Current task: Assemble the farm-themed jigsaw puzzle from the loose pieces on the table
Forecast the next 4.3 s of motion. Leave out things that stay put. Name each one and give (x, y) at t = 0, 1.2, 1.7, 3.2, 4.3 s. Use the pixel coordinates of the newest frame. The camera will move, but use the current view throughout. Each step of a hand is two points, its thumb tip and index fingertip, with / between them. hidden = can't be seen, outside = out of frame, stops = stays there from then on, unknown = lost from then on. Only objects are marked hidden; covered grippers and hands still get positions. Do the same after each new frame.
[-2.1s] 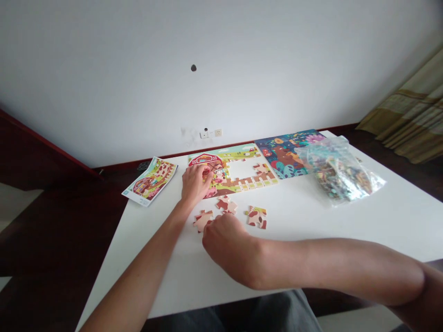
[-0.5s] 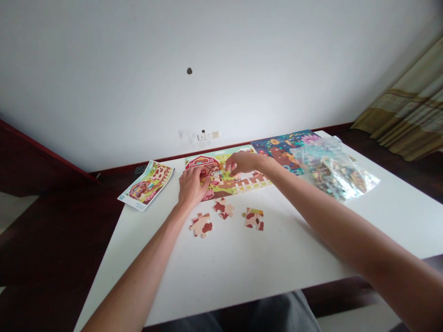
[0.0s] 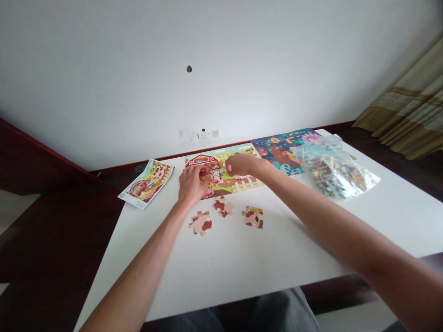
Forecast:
pink and dark red patched puzzle piece: (223, 207) (229, 177) (230, 210) (229, 215) (229, 215)
cow-spotted puzzle piece with green edge: (253, 217) (253, 217) (253, 217) (252, 216) (250, 162)
right hand: (233, 172)/(230, 173) (235, 188)/(227, 183) (227, 209)/(219, 203) (251, 218)/(247, 208) (244, 164)/(244, 158)

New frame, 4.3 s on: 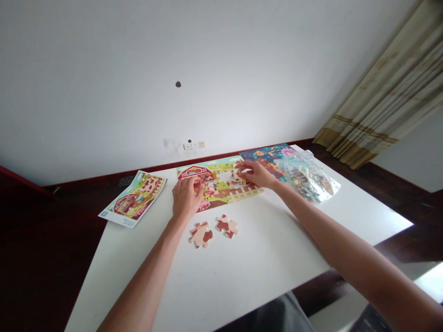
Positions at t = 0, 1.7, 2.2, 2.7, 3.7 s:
pink puzzle piece with one large brown spot: (201, 235) (201, 235) (201, 235) (205, 240) (237, 183)
cow-spotted puzzle piece with green edge: (244, 173) hidden (251, 218) stops
right hand: (238, 175)/(237, 169) (233, 228)/(221, 229) (218, 205)/(210, 196) (211, 253)/(196, 238) (243, 188)/(236, 180)

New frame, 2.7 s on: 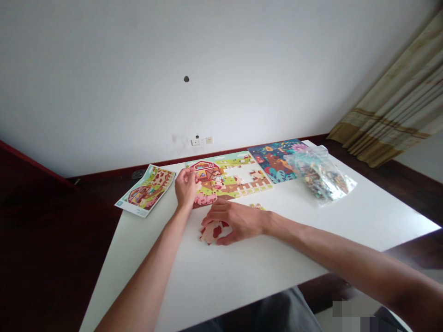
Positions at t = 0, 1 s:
pink puzzle piece with one large brown spot: (213, 231) (244, 178)
right hand: (218, 244)/(203, 229) (251, 183)/(244, 176)

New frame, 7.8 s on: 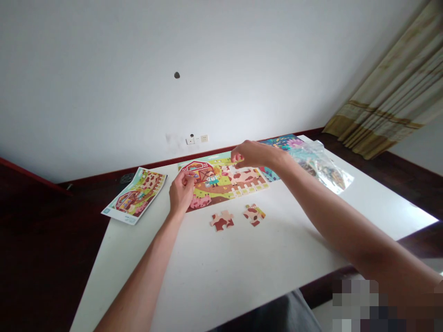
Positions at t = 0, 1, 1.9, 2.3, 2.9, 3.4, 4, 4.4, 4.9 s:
pink and dark red patched puzzle piece: (222, 220) (216, 235) (237, 169) hidden hidden hidden hidden hidden hidden
cow-spotted puzzle piece with green edge: (254, 215) (254, 215) (254, 215) (263, 222) (248, 159) (243, 164) (238, 166) (233, 171) hidden
right hand: (238, 167)/(233, 163) (219, 246)/(216, 228) (241, 177)/(233, 173) (262, 229)/(251, 211) (244, 164)/(241, 157) (241, 162)/(237, 156) (239, 164)/(232, 162) (234, 172)/(228, 171) (220, 187)/(213, 176)

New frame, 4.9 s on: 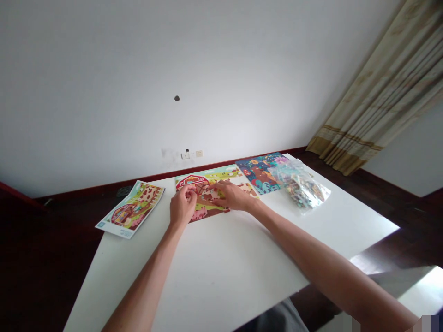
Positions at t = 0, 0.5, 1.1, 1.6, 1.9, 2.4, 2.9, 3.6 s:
right hand: (216, 200)/(209, 190) (219, 194)/(220, 185) (221, 196)/(217, 187) (235, 185)/(227, 183) (236, 184)/(225, 185) (232, 183)/(226, 183) (227, 186)/(225, 185) (233, 183)/(225, 183)

